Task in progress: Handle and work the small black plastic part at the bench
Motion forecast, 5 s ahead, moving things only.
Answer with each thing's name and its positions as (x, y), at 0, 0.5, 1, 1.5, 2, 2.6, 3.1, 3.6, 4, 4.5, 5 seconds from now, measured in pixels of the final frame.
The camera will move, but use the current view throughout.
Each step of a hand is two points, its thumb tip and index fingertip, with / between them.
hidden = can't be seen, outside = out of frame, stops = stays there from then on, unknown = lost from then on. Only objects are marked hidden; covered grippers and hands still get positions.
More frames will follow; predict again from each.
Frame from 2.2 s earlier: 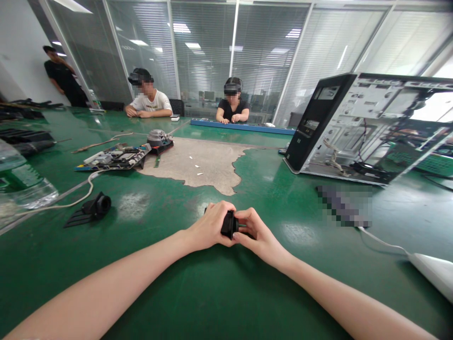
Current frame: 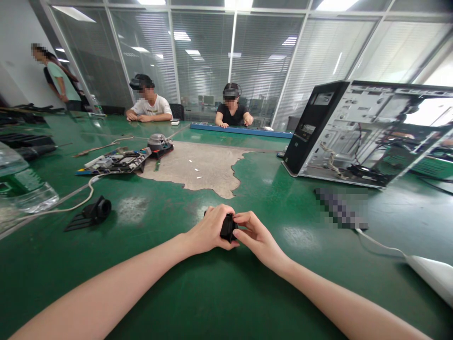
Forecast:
right hand: (236, 232)/(237, 225) (234, 235)/(235, 224) (235, 233)/(234, 221) (235, 231)/(234, 220) (236, 235)/(236, 226) (240, 227)/(245, 217) (232, 235)/(238, 226) (236, 228)/(237, 226) (235, 235)/(235, 228) (235, 231)/(236, 224) (236, 232)/(233, 227)

